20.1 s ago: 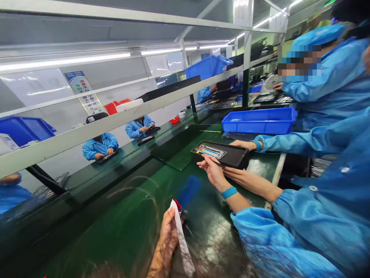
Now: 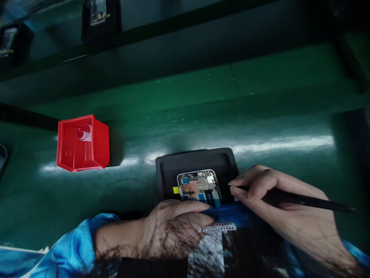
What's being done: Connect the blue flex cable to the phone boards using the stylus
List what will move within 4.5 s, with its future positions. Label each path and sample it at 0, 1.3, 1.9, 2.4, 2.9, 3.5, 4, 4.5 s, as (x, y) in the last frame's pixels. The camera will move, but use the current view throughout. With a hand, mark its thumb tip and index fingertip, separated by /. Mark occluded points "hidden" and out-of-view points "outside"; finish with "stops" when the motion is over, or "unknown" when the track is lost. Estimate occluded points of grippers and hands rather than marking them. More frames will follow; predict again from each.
black stylus: (292, 198) (297, 206) (290, 211) hidden hidden hidden hidden (280, 185)
left hand: (207, 239)/(207, 222) (209, 229)/(208, 229) (209, 228)/(206, 229) (211, 231)/(212, 227) (215, 230)/(210, 226) (215, 232)/(208, 224) (217, 234)/(209, 226) (209, 233)/(211, 228)
right hand: (231, 189)/(256, 209) (230, 193)/(255, 212) (230, 195)/(250, 214) unknown

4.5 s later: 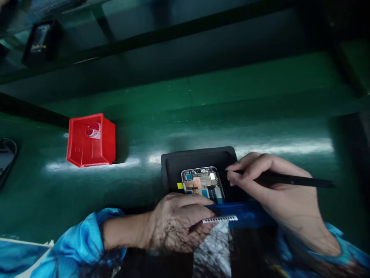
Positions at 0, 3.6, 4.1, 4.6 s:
black stylus: (280, 178) hidden (283, 221) (350, 206)
blue film sheet with white backing strip: (221, 219) (215, 230) (216, 245) (214, 216)
open phone with exposed board: (202, 187) (202, 187) (206, 195) (198, 186)
left hand: (213, 226)/(214, 220) (199, 233)/(204, 232) (205, 254)/(209, 243) (207, 218)/(208, 216)

